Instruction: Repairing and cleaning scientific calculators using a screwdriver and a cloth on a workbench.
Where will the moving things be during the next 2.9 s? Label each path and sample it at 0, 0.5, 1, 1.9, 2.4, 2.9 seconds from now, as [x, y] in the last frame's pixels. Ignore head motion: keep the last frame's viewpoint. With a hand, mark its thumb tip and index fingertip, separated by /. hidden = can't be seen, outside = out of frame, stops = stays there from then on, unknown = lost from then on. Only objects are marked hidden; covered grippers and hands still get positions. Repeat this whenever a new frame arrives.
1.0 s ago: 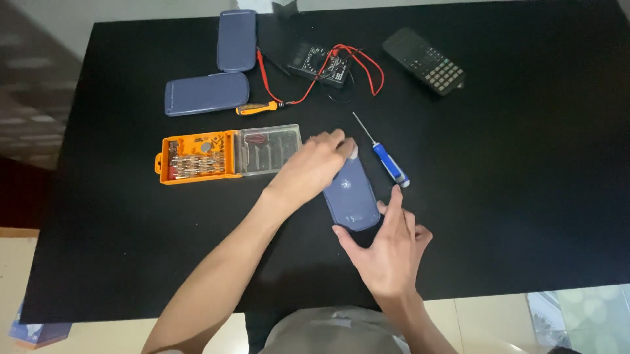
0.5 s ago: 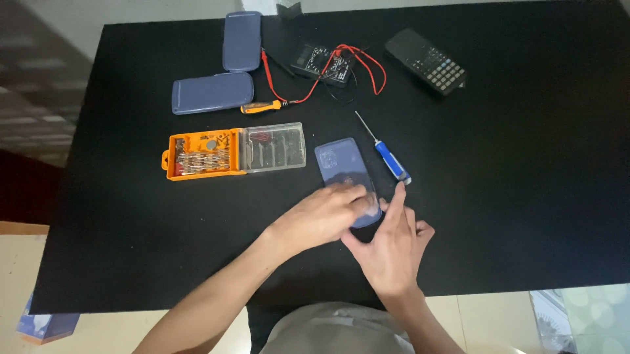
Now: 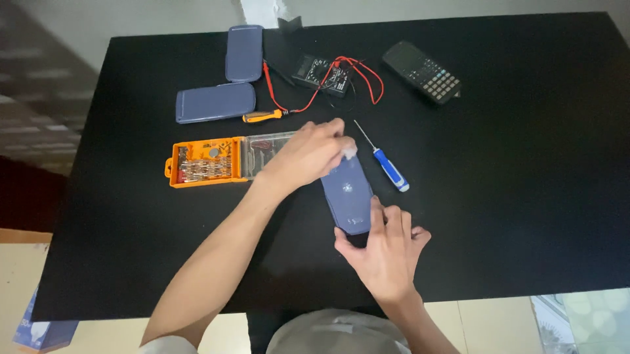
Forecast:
small white cloth: [349, 151] [335, 161] [320, 149] [326, 154] [350, 152] [333, 154]
left hand: [337, 153]/[346, 155] [322, 164]/[331, 161] [315, 147]/[306, 152] [315, 152]/[312, 157] [348, 158]/[342, 157] [327, 160]/[321, 160]

